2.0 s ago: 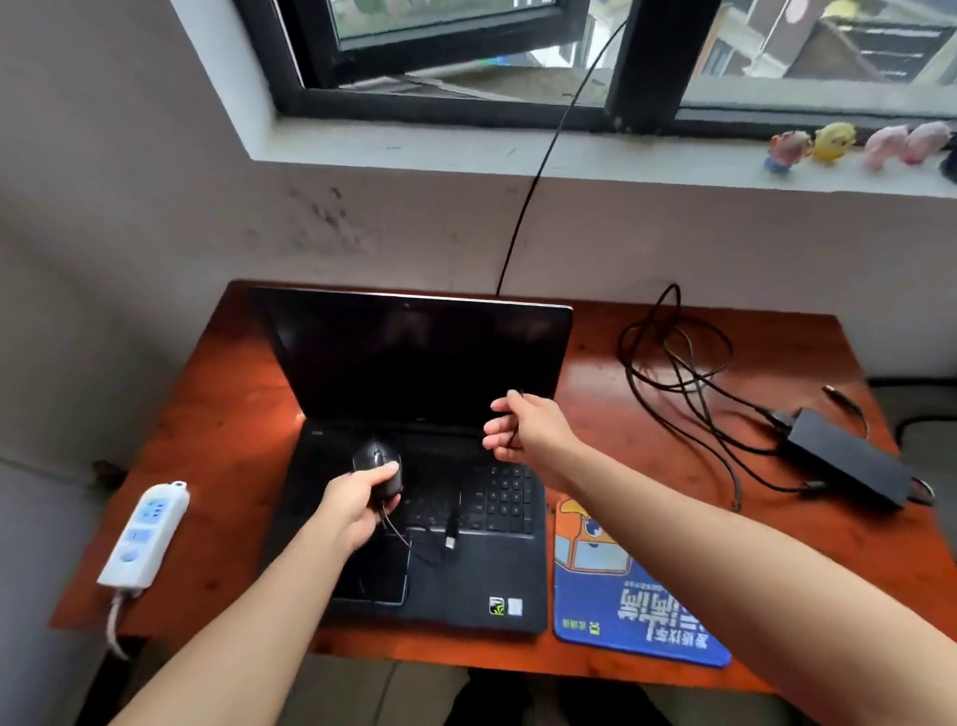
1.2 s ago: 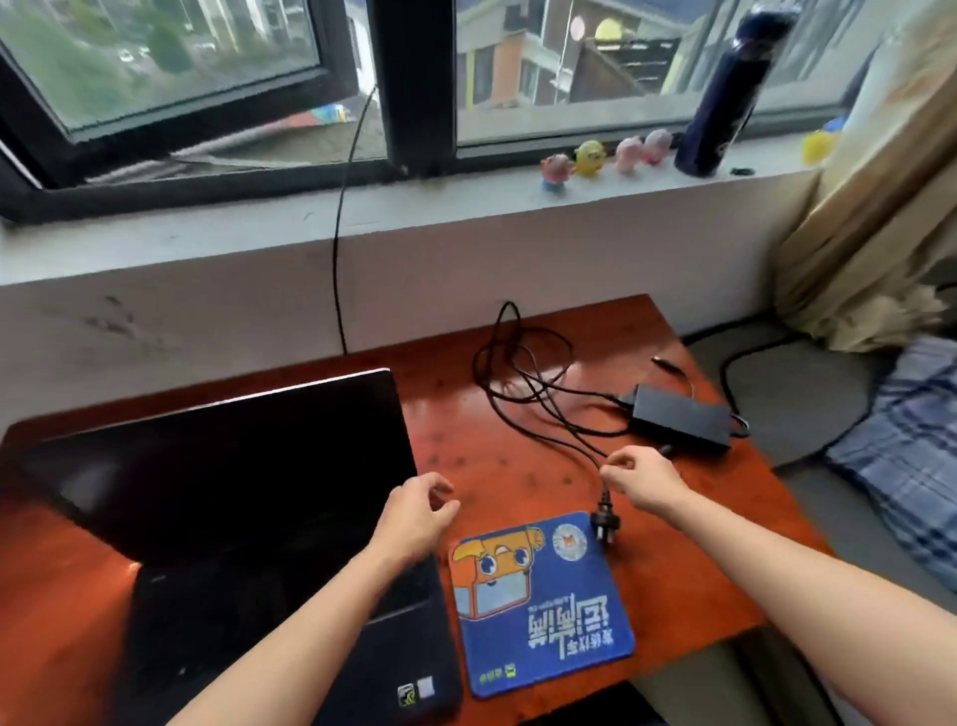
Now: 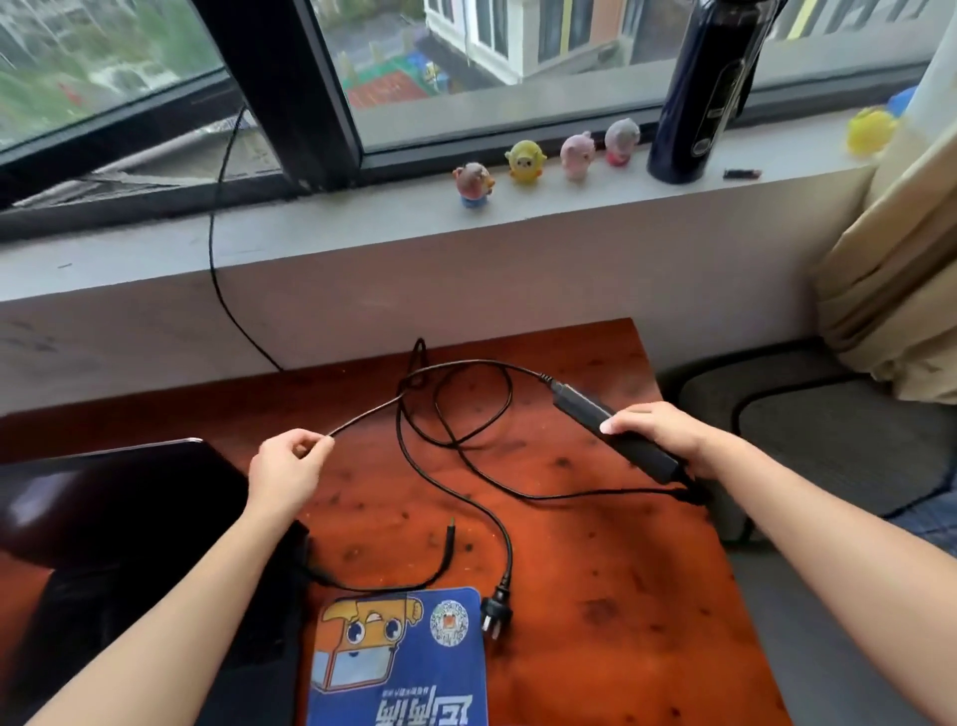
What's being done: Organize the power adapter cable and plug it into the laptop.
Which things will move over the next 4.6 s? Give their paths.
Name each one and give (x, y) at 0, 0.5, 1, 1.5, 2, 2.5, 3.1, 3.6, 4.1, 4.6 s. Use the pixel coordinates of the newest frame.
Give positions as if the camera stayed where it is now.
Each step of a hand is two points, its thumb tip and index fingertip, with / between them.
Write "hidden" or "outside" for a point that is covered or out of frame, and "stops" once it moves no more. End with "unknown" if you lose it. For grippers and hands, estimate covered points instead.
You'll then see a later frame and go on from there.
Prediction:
black power adapter with cables: (616, 431) (636, 411) (615, 427) (588, 448) (594, 461) (564, 474) (536, 502) (542, 512) (542, 509) (553, 497)
left hand: (332, 442)/(328, 446) (466, 520)/(499, 475) (436, 519)/(406, 511) (357, 486)/(350, 480) (325, 391)/(334, 389) (177, 441)/(224, 420) (265, 467)/(297, 495) (291, 404)/(304, 417) (291, 410)/(311, 414) (219, 418)/(239, 416)
right hand: (601, 433)/(609, 438) (632, 393)/(605, 428) (590, 428)/(629, 415) (549, 456)/(566, 403) (523, 559)/(577, 598) (325, 461)/(345, 449) (422, 278)/(439, 318) (463, 483)/(489, 485) (440, 430)/(427, 437) (423, 511)/(452, 512)

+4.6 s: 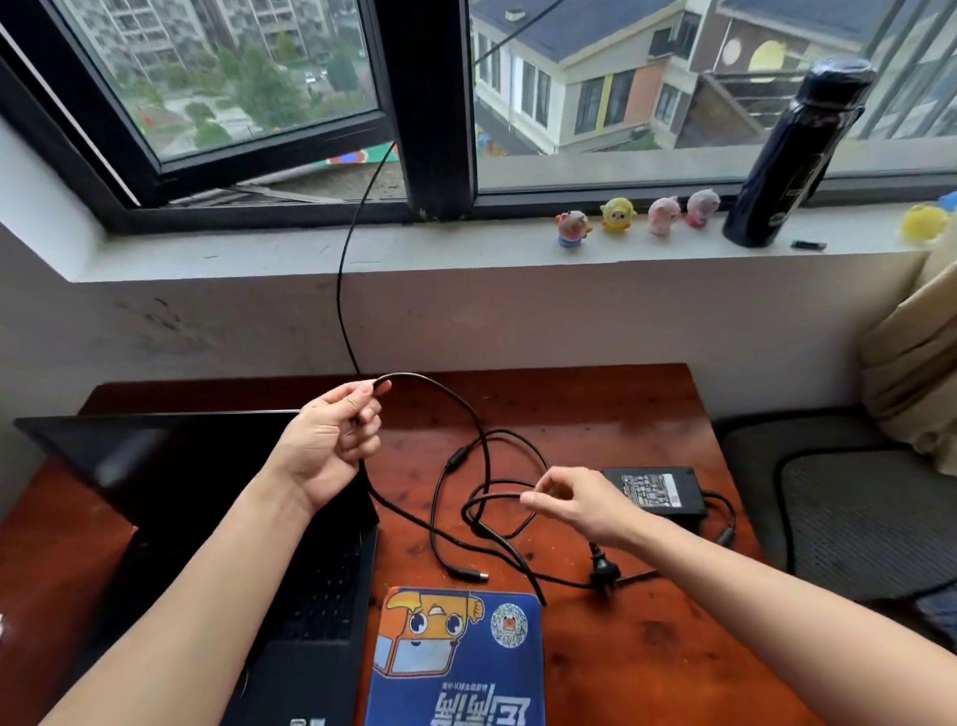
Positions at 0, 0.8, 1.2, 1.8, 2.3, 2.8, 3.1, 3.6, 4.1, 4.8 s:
black power adapter with cables: (652, 495) (656, 496) (642, 499) (634, 496) (636, 499) (644, 494) (634, 505) (645, 486) (631, 485) (671, 481)
left hand: (375, 390)/(392, 390) (410, 432)/(418, 438) (372, 455)/(389, 456) (321, 544)/(309, 578) (384, 615)/(379, 622) (429, 552)/(449, 543) (372, 434)/(401, 432) (414, 425)/(400, 429) (402, 420)/(389, 420) (525, 374)/(531, 418)
right hand: (520, 502)/(540, 508) (464, 478)/(477, 489) (459, 458)/(493, 436) (506, 520)/(526, 526) (517, 491)/(512, 491) (580, 541)/(589, 526) (564, 448)/(560, 449) (513, 497)/(501, 493) (597, 399)/(591, 399) (619, 348)/(610, 353)

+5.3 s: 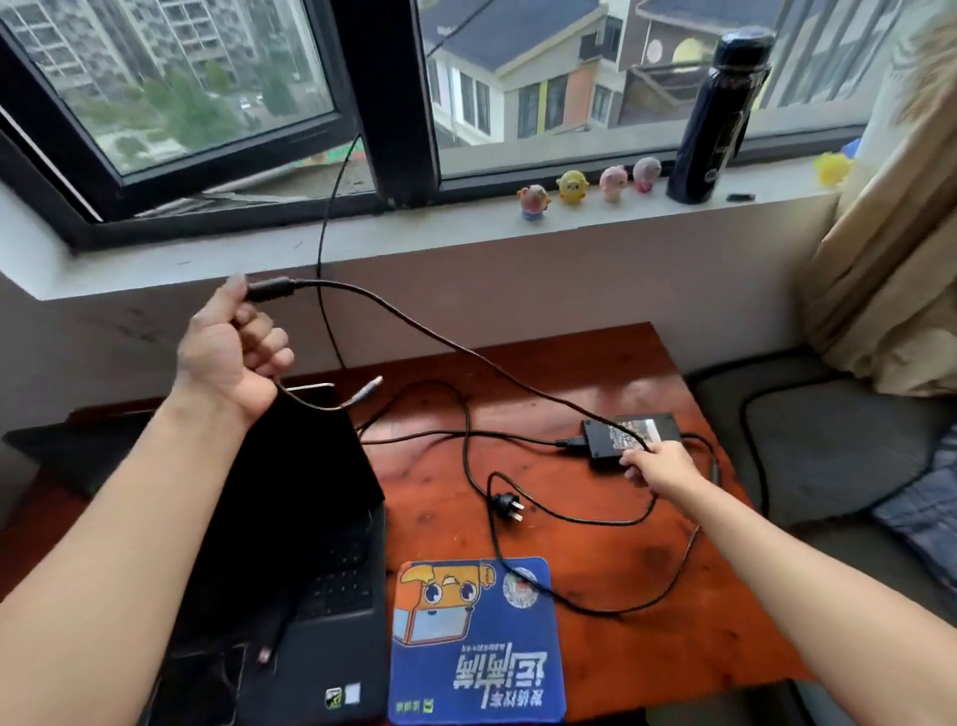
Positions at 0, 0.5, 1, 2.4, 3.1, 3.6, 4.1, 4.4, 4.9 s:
black power adapter with cables: (631, 439) (546, 499) (586, 444) (462, 363) (402, 376) (388, 393) (308, 392) (276, 396) outside
left hand: (246, 276)/(240, 323) (243, 432)/(274, 431) (361, 353)/(367, 338) (261, 272)/(251, 259) outside (26, 365)/(15, 354) outside outside outside
right hand: (625, 455)/(621, 471) (355, 473)/(372, 480) (474, 462)/(482, 454) (433, 569)/(441, 547) (387, 330)/(384, 336) (337, 392)/(345, 390) (36, 510)/(88, 465) outside/(36, 425) outside

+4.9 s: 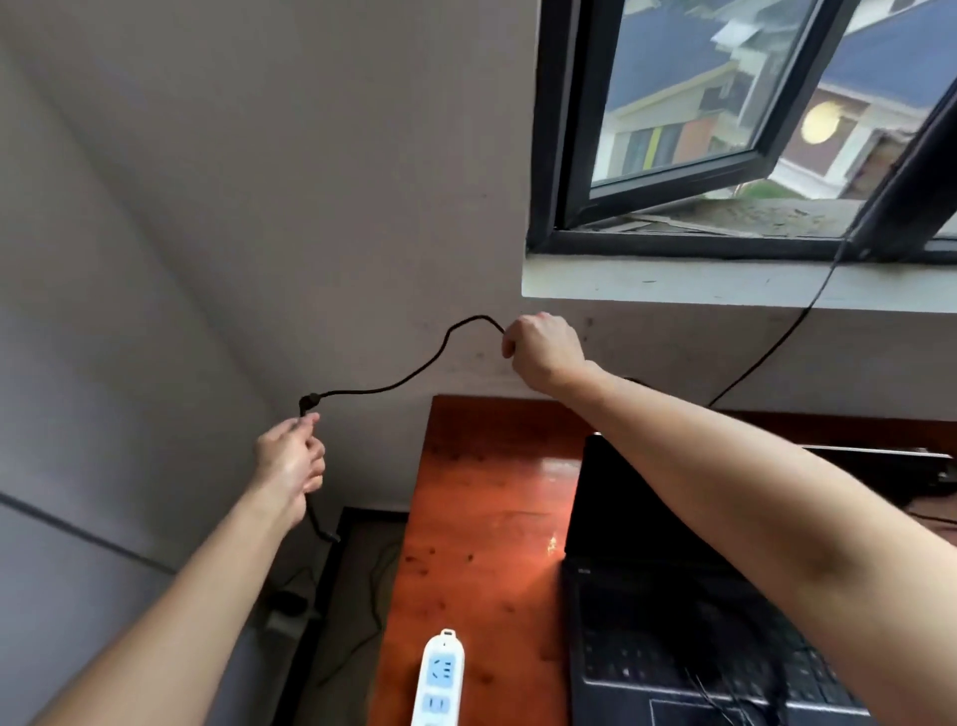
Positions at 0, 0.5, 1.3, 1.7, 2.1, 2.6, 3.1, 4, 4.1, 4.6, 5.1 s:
black power adapter with cables: (434, 359) (416, 458) (422, 518) (411, 554) (404, 594) (398, 612) (392, 604) (399, 577) (399, 579) (402, 585) (939, 471)
left hand: (309, 421)/(322, 418) (332, 522)/(329, 524) (524, 591)/(526, 575) (512, 566)/(515, 568) (541, 566)/(536, 563) (539, 582)/(549, 570) (526, 578)/(538, 571) (540, 568)/(533, 570) (541, 569)/(535, 573) (550, 564)/(551, 551) (775, 600)/(769, 589)
right hand: (529, 353)/(507, 355) (450, 571)/(430, 542) (557, 604)/(574, 624) (609, 603)/(601, 573) (579, 623)/(587, 578) (580, 623)/(589, 580) (580, 623)/(587, 578) (580, 622)/(594, 574) (579, 622)/(593, 574) (588, 629)/(594, 590) (919, 616)/(916, 601)

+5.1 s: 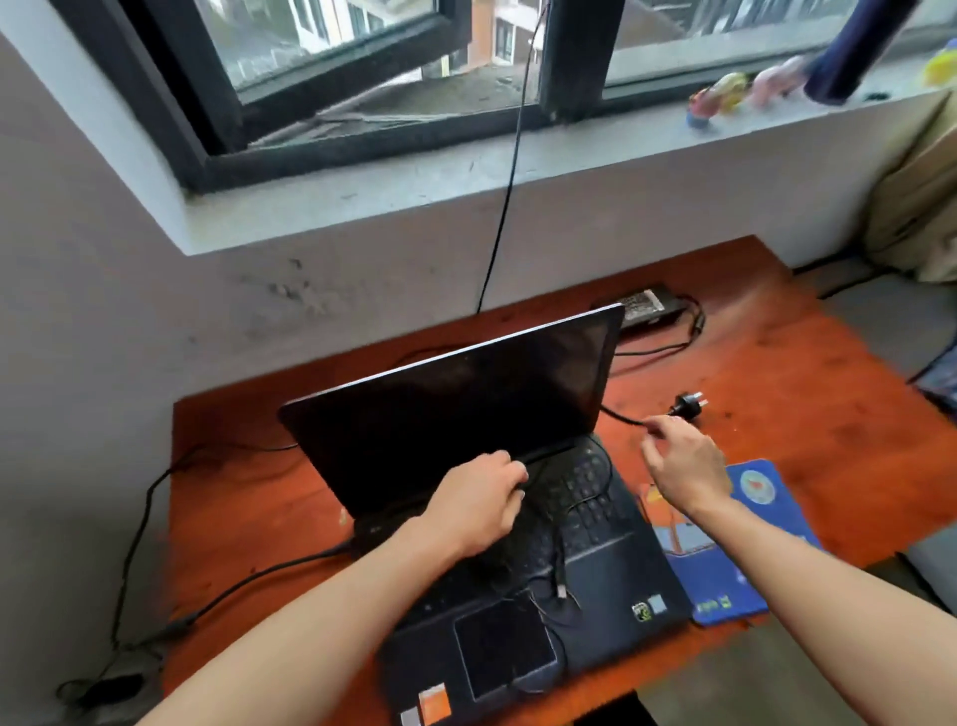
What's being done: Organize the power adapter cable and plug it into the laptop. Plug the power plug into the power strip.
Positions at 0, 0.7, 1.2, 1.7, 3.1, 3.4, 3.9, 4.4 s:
black power adapter with cables: (643, 310) (688, 283) (727, 266) (734, 259) (612, 313) (127, 492) (120, 534) (144, 578)
left hand: (525, 487)/(526, 475) (672, 398)/(664, 410) (615, 172)/(633, 175) (517, 74)/(541, 102) (97, 481)/(99, 509) (131, 517)/(136, 545) (156, 556)/(154, 574) (144, 645)/(158, 646)
right hand: (648, 440)/(646, 427) (730, 342)/(731, 353) (792, 224)/(793, 242) (638, 273)/(631, 273) (287, 329)/(300, 322) (180, 463)/(190, 463) (181, 675)/(216, 646) (220, 662)/(230, 668)

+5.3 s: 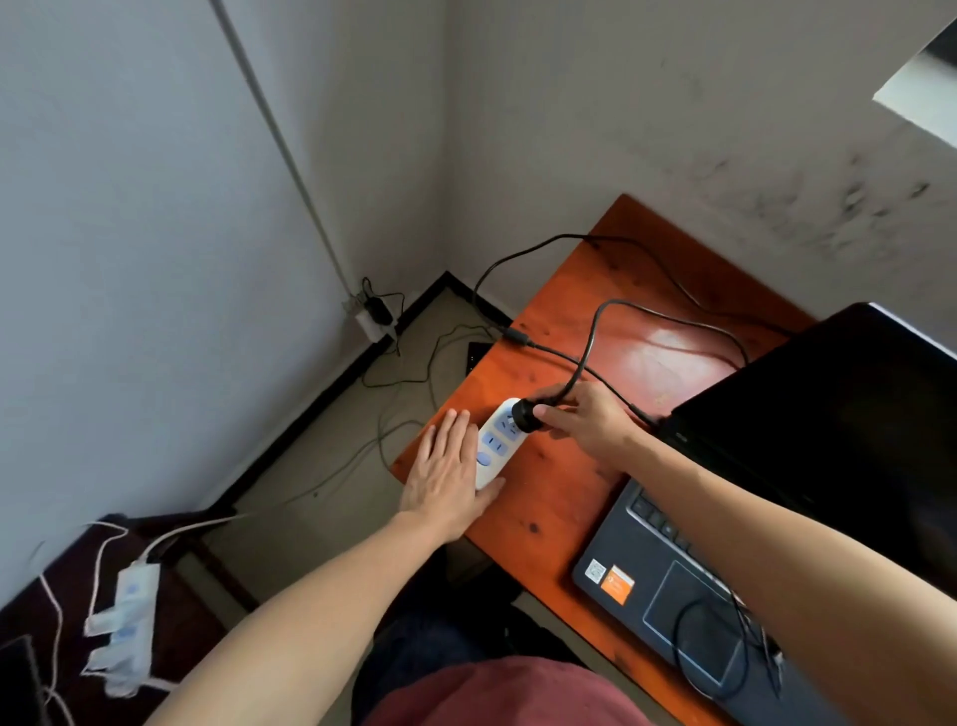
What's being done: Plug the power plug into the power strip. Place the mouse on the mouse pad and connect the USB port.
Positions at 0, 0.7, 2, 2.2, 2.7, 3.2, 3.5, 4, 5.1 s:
black wired mouse: (755, 536) (755, 536) (755, 536) (755, 536) (755, 536) (755, 536) (761, 531) (925, 640) outside
black power adapter with cables: (595, 329) (592, 330) (548, 351) (551, 349) outside stops
left hand: (503, 473)/(468, 416) (503, 478)/(468, 421) (502, 485)/(469, 419) (471, 493)/(466, 436) (609, 544)/(610, 525) (776, 545)/(725, 499) (798, 561)/(736, 502) (941, 694)/(908, 606) outside
right hand: (539, 410)/(528, 404) (536, 410)/(526, 401) (511, 422)/(513, 414) (515, 430)/(520, 417) (751, 630)/(750, 608) (832, 694)/(832, 659) (845, 705)/(832, 677) outside/(939, 624) outside

